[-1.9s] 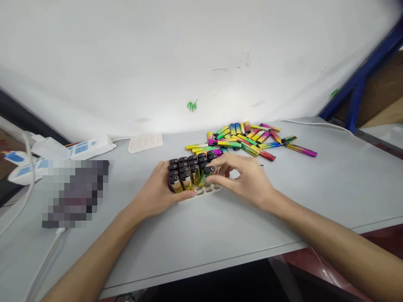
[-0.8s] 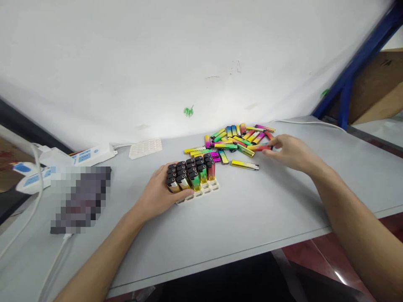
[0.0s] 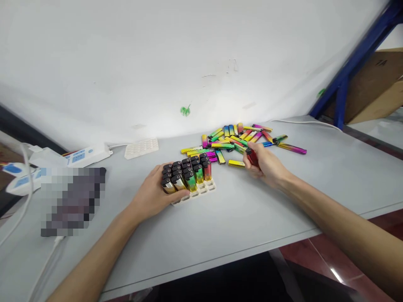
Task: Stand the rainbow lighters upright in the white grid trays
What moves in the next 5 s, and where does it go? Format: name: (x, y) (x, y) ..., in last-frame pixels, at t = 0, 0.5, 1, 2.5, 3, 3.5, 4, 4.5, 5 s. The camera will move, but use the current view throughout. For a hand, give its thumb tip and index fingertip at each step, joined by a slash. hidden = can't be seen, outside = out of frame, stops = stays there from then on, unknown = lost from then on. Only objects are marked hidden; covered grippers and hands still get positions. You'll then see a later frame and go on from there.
red-gold lighter: (252, 157) (247, 156) (254, 155) (202, 177) stops
purple-gold lighter: (293, 148) (293, 148) (293, 148) (293, 148) (285, 145) (267, 142) (234, 146) (238, 154) (238, 158)
right hand: (246, 143)/(250, 165) (239, 147)/(245, 156) (250, 144)/(257, 162) (202, 180)/(203, 173) (278, 149)/(282, 142) (267, 147)/(267, 150) (233, 140)/(234, 146) (236, 138)/(239, 161) (233, 147)/(244, 165)

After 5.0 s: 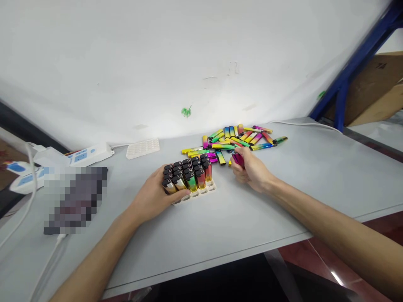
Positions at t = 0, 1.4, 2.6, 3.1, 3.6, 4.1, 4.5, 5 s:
purple-gold lighter: (239, 159) (211, 176) stops
silver-gold lighter: (230, 164) hidden (243, 156) (244, 155) (239, 158) (242, 158) (241, 159) (234, 162)
left hand: (190, 189)/(180, 170) (188, 193)/(179, 166) (186, 192)/(177, 166) (186, 193)/(177, 166) (185, 201)/(179, 174) (183, 208)/(180, 179) (183, 206)/(178, 181) (185, 206)/(179, 185)
right hand: (233, 148)/(244, 166) (214, 179)/(212, 175) (239, 148)/(243, 150) (233, 148)/(238, 152) (235, 145)/(244, 167) (236, 145)/(246, 166) (238, 148)/(246, 165) (230, 151)/(229, 166)

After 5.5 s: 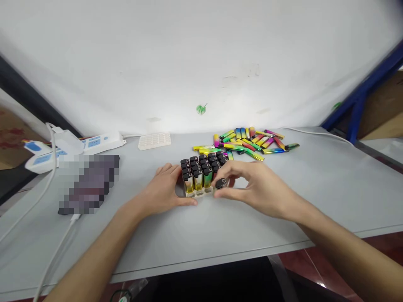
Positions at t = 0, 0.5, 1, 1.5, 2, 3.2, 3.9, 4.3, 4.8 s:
silver-gold lighter: (220, 184) (189, 186) stops
green-gold lighter: (254, 154) (254, 154) (254, 154) (254, 154) (253, 155) (256, 154) (267, 157) (265, 157) (257, 154)
right hand: (215, 196)/(216, 185) (189, 191)/(194, 184) (188, 190)/(200, 195) (188, 192)/(206, 198) (257, 163)/(261, 160) (256, 153)/(261, 160) (261, 148)/(268, 166) (261, 145)/(267, 166) (257, 149)/(251, 162)

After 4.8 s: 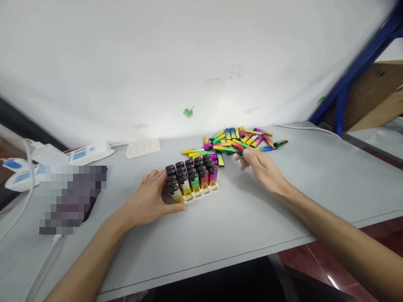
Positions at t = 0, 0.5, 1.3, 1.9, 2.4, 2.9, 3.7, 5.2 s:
green-gold lighter: (243, 155) (190, 189) (182, 190) stops
blue-gold lighter: (220, 159) (220, 159) (227, 159) (232, 159) (237, 156) (241, 155) (229, 163) (193, 186)
left hand: (185, 207)/(179, 183) (190, 203)/(177, 164) (195, 198)/(174, 159) (191, 194)/(173, 158) (187, 194)/(172, 160) (189, 199)/(175, 163) (187, 205)/(177, 165) (185, 206)/(178, 173)
right hand: (244, 149)/(240, 163) (192, 194)/(193, 189) (212, 159)/(224, 174) (232, 163)/(233, 162) (232, 143)/(238, 165) (238, 143)/(242, 162) (222, 161)/(225, 166) (206, 187)/(204, 188)

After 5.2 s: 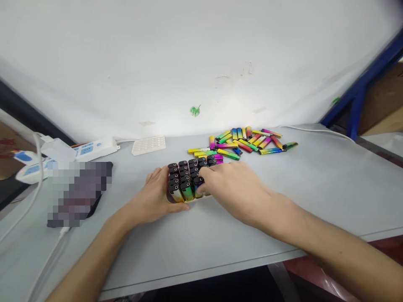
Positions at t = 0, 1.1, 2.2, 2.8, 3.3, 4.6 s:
blue-gold lighter: (198, 186) (191, 190) stops
magenta-gold lighter: (218, 157) (220, 156) (233, 155) (230, 157) (218, 183) (202, 188)
left hand: (189, 206)/(182, 172) (182, 203)/(179, 175) (182, 202)/(180, 176) (182, 202)/(180, 175) (180, 205)/(181, 176) (180, 205)/(181, 176)
right hand: (211, 188)/(210, 189) (222, 158)/(225, 156) (229, 144)/(236, 162) (230, 143)/(226, 162) (223, 180)/(224, 174) (204, 192)/(202, 184)

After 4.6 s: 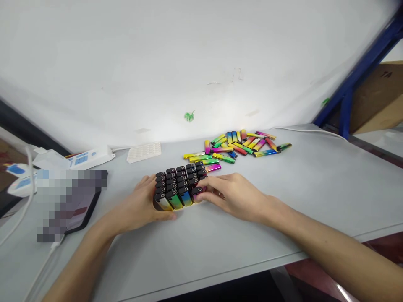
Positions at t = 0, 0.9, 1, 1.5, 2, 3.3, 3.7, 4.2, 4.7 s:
red-gold lighter: (240, 150) (241, 149) (241, 149) (249, 138) (229, 163) (214, 172) (208, 189) (206, 190) (205, 192)
right hand: (198, 198)/(197, 190) (242, 152)/(245, 151) (241, 153)/(246, 150) (246, 133)/(250, 135) (225, 147)/(230, 168) (212, 169)/(216, 172) (210, 184)/(213, 180) (206, 192)/(213, 183) (204, 189)/(221, 192)

